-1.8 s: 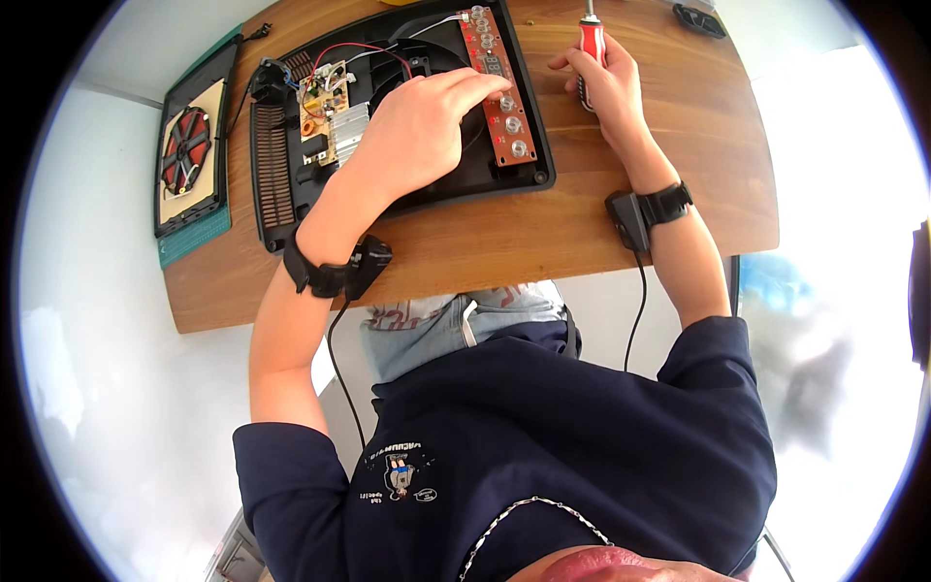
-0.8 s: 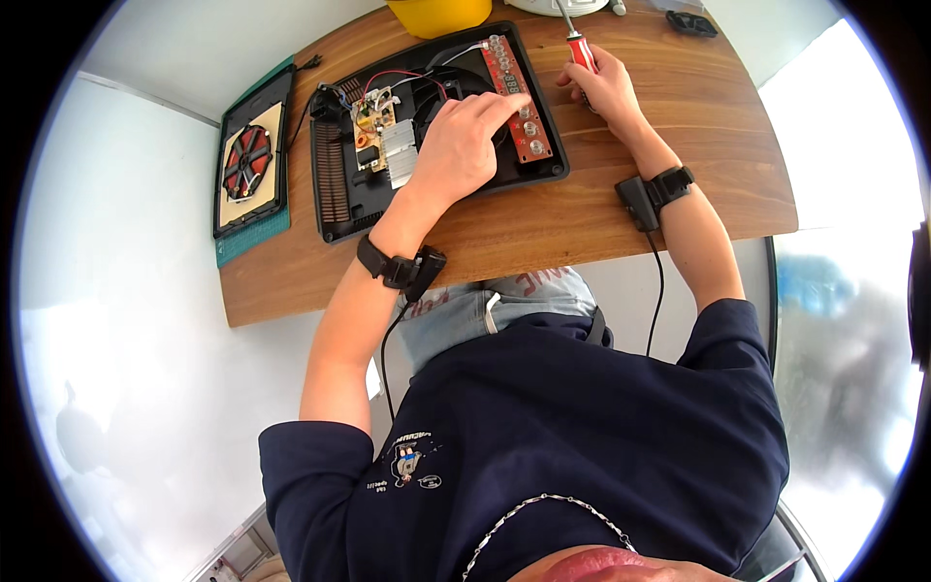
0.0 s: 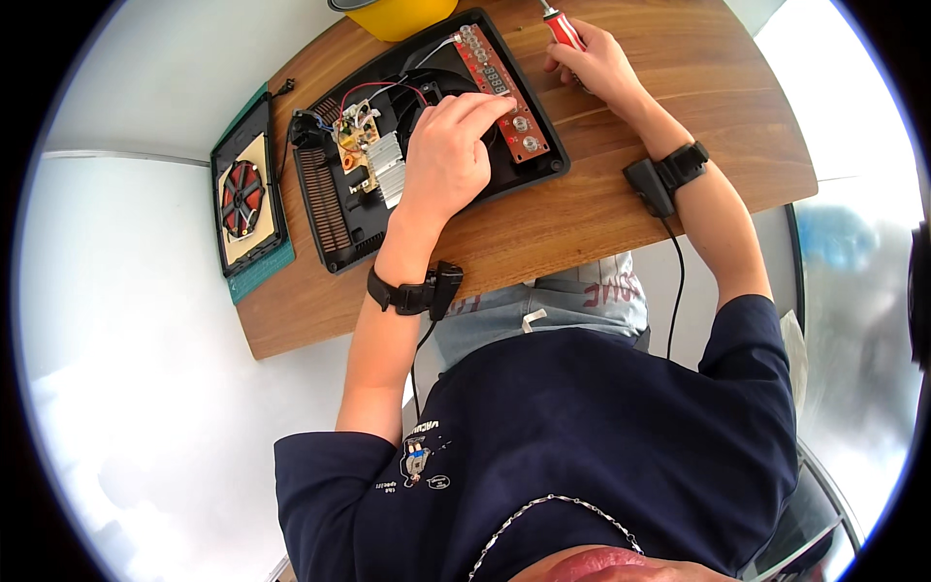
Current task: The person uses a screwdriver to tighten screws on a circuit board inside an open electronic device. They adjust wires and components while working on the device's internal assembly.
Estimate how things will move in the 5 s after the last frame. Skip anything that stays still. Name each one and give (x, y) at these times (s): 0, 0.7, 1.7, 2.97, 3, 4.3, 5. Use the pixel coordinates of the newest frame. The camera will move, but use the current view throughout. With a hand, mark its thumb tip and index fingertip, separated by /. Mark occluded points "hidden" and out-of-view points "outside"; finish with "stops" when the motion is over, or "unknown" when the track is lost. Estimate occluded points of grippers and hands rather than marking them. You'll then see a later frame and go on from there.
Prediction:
red and white flag-pattern screwdriver: (556, 20) (560, 26) (551, 31) (557, 37) (558, 37) (558, 40) (568, 35)
left hand: (466, 138)/(512, 100) (471, 141)/(511, 109) (478, 139)/(509, 120) (469, 145)/(511, 107) (470, 144)/(511, 108) (473, 145)/(513, 100) (475, 145)/(516, 102)

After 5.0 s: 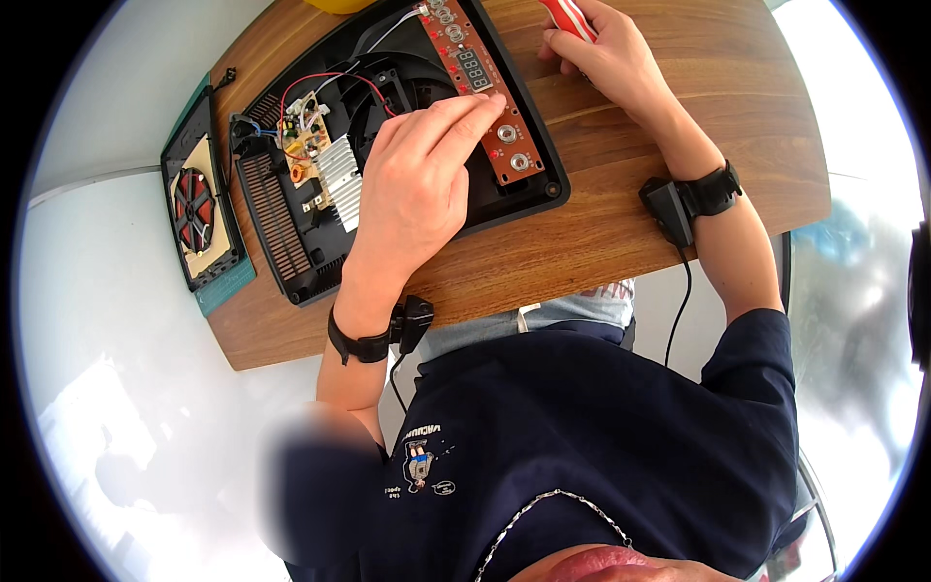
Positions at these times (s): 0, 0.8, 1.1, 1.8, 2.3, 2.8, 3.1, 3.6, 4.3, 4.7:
red and white flag-pattern screwdriver: (574, 4) outside outside outside outside (654, 12) (655, 4) stops
long red display circuit board: (480, 84) (492, 79) (500, 77) (493, 79) (485, 76) stops
left hand: (447, 150)/(502, 98) (469, 147)/(499, 100) (473, 153)/(501, 107) (511, 223)/(499, 137) (429, 164)/(422, 80) (331, 115)/(321, 60) (261, 132)/(247, 76) (198, 150)/(200, 144) (247, 134)/(244, 131) (249, 124)/(245, 120)

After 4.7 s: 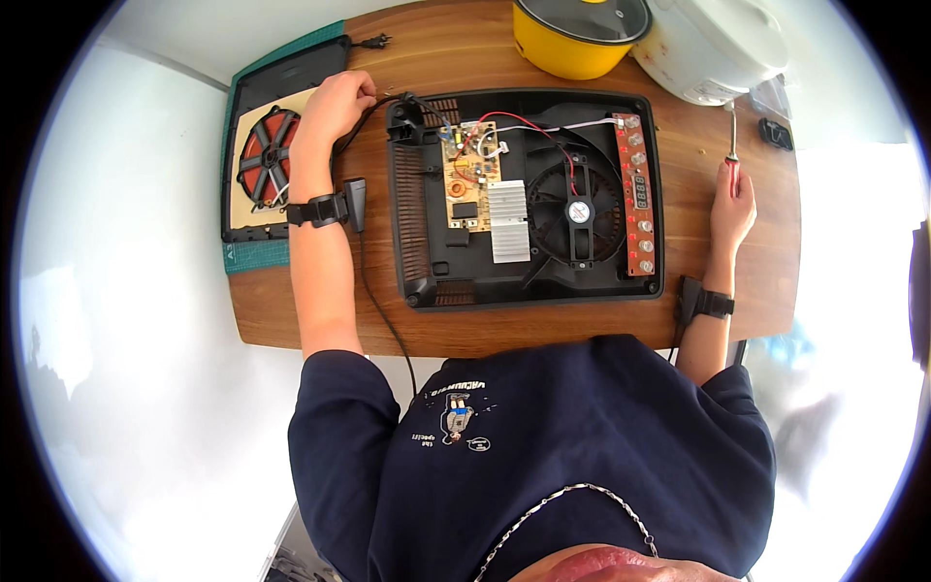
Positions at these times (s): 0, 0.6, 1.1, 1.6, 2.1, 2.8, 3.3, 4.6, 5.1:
red and white flag-pattern screwdriver: (732, 164) (732, 170) (733, 164) (734, 165) (729, 164) (658, 186) (651, 191) (706, 238) (760, 154)
small metal screw: hidden hidden hidden hidden hidden (572, 102) (555, 113) (653, 174) (682, 95)
left hand: (368, 98)/(365, 92) (386, 91)/(385, 84) (383, 78)/(385, 71) (380, 88)/(379, 83) (366, 66)/(362, 63) (561, 99)/(568, 87) unknown
right hand: (724, 163)/(726, 174) (725, 164)/(727, 175) (727, 164)/(729, 172) (725, 165)/(729, 171) (721, 163)/(727, 169) (641, 203)/(663, 171) (633, 210)/(656, 173) (700, 263)/(706, 222) (794, 173)/(826, 156)

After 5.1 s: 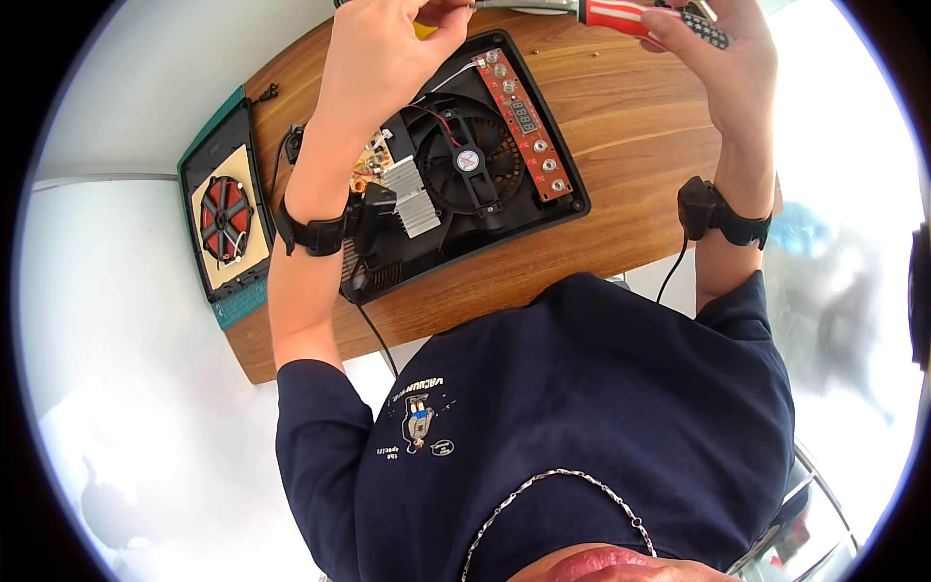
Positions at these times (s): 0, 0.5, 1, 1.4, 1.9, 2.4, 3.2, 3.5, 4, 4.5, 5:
red and white flag-pattern screwdriver: (596, 12) (576, 7) outside outside hidden hidden hidden hidden (664, 81) (619, 113) (611, 114)
small metal screw: (473, 6) hidden hidden hidden hidden hidden hidden hidden (564, 118) (549, 148) (547, 150)
left hand: (465, 11)/outside (475, 24)/(467, 13) (455, 2)/outside outside (535, 201)/(540, 166) (551, 202)/(542, 164) (545, 201)/(537, 169) (546, 200)/(538, 167) stops
right hand: (644, 8)/outside outside outside outside outside outside outside outside (729, 53)/(717, 28) (656, 82)/(664, 51) (640, 86)/(650, 50)

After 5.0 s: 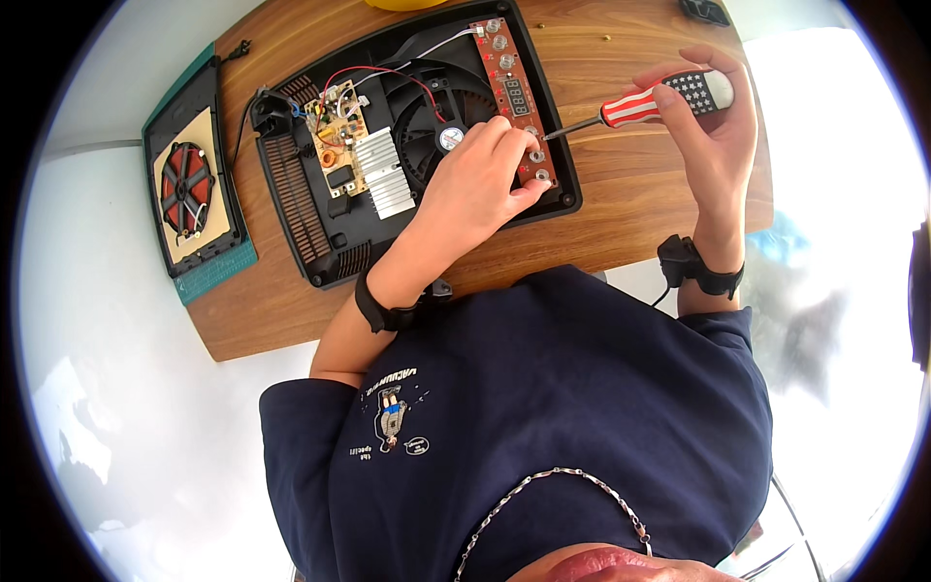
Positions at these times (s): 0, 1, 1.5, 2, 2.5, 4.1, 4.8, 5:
red and white flag-pattern screwdriver: (621, 111) (589, 126) (586, 126) (584, 123) (589, 124) (578, 114) (586, 107) (585, 102)
right hand: (660, 87)/(678, 50) (606, 132)/(601, 60) (612, 137)/(590, 43) (592, 134)/(584, 41) (594, 125)/(581, 26) (596, 112)/(595, 37) (592, 105)/(612, 23) (582, 112)/(597, 26)

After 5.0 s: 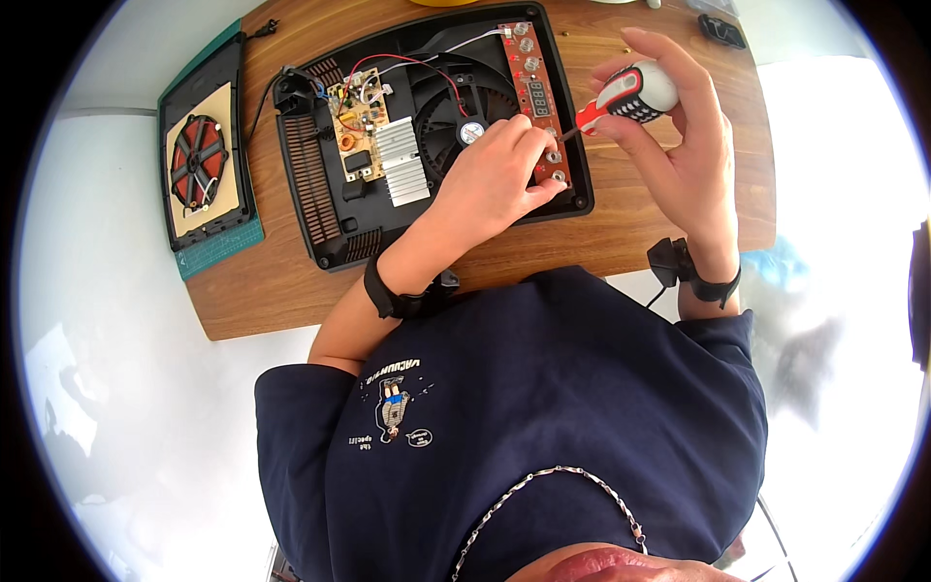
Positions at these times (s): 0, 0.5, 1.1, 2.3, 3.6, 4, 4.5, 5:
red and white flag-pattern screwdriver: (608, 106) (705, 75) (695, 15) (688, 15) (676, 15) stops
left hand: (555, 187)/(546, 150) (509, 150)/(512, 105) (495, 40)/(510, 19) (495, 40)/(504, 25) stops
right hand: (604, 116)/(625, 36) (787, 32)/(789, 1) unknown

